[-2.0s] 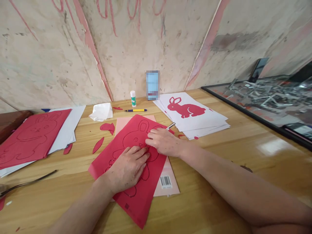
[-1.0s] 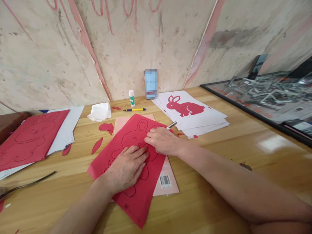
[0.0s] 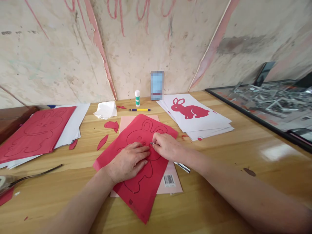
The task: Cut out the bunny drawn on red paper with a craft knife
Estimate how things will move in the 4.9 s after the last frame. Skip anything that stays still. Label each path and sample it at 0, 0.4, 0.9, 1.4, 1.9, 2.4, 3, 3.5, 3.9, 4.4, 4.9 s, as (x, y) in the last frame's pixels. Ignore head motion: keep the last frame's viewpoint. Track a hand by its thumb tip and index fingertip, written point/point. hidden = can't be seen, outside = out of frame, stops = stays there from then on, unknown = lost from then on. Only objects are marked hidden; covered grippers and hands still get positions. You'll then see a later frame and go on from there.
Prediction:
silver craft knife: (174, 161) (172, 162) (171, 162) (171, 163) (170, 163) (171, 164) (174, 163) (168, 147) (171, 144) stops
right hand: (155, 144)/(154, 144) (155, 146)/(153, 146) (155, 145)/(153, 146) (155, 145)/(153, 147) (155, 146)/(154, 147) (156, 148)/(154, 148) (157, 148)/(154, 149) (159, 149)/(155, 150) (159, 146)/(153, 149) (159, 148)/(153, 148) (162, 148)/(155, 149)

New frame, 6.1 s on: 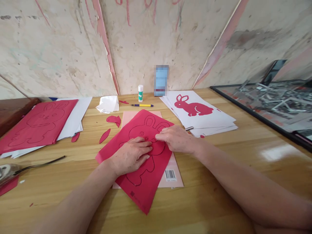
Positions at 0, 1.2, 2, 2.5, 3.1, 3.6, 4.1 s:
red paper sheet with bunny drawing: (139, 154) (138, 154) (139, 150) (139, 148) (142, 142) stops
silver craft knife: (175, 133) (173, 127) (183, 128) (187, 126) (175, 131) (171, 150) (171, 150)
left hand: (150, 155)/(155, 152) (154, 164)/(155, 151) (151, 184)/(162, 163) (165, 172)/(161, 157) (141, 166)/(146, 162) (141, 148)/(150, 147) (141, 147)/(150, 148)
right hand: (167, 140)/(162, 143) (165, 122)/(162, 123) (172, 127)/(175, 126) (174, 119)/(179, 118) (166, 126)/(165, 129) (157, 146)/(160, 149) (156, 146)/(159, 149)

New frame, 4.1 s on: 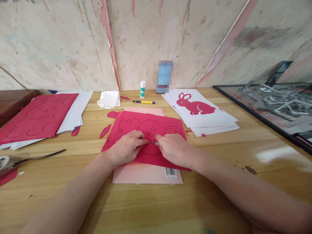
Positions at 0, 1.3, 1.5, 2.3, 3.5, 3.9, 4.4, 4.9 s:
silver craft knife: (172, 147) (172, 144) (172, 144) (176, 139) (176, 138) (176, 136) (176, 134) (172, 129)
right hand: (157, 143)/(160, 146) (163, 145)/(160, 150) (164, 146)/(161, 150) (165, 144)/(160, 146) (169, 143)/(160, 145) (164, 141)/(160, 144) (165, 140)/(160, 142) (161, 138)/(159, 139)

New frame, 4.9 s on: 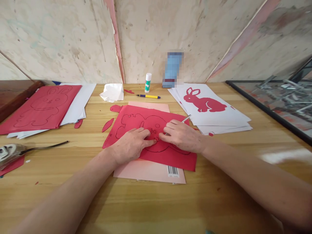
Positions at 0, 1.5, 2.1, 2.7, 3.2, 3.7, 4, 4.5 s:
red paper sheet with bunny drawing: (148, 135) (147, 135) (147, 134) (147, 134) (149, 134) (147, 138) (151, 146) (154, 145)
silver craft knife: (177, 126) (186, 131) (197, 144) (182, 160) (182, 159) (193, 138) (198, 133) (204, 126)
left hand: (142, 142)/(156, 142) (146, 140)/(155, 140) (136, 130)/(141, 123) (138, 128)/(139, 121) (148, 111)/(146, 107) (140, 115)/(138, 113) (134, 130)/(126, 132) (125, 133)/(124, 130)
right hand: (165, 135)/(162, 136) (170, 130)/(168, 130) (184, 142)/(187, 131) (171, 164)/(167, 163) (173, 162)/(169, 162) (181, 136)/(179, 140) (187, 129)/(179, 130) (194, 128)/(192, 123)

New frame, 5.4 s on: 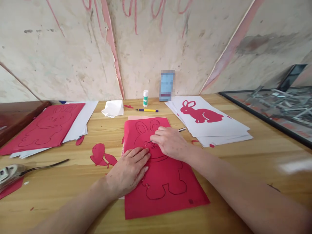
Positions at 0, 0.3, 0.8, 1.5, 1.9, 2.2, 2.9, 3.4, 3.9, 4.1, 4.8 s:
silver craft knife: (169, 135) (167, 136) (167, 135) (168, 135) (170, 161) stops

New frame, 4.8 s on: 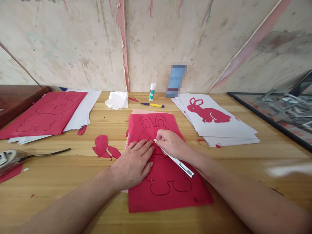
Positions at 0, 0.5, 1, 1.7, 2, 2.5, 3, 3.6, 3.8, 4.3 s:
silver craft knife: (174, 159) (173, 157) (174, 156) (173, 138) (174, 138) (175, 138) (175, 139) (176, 141) stops

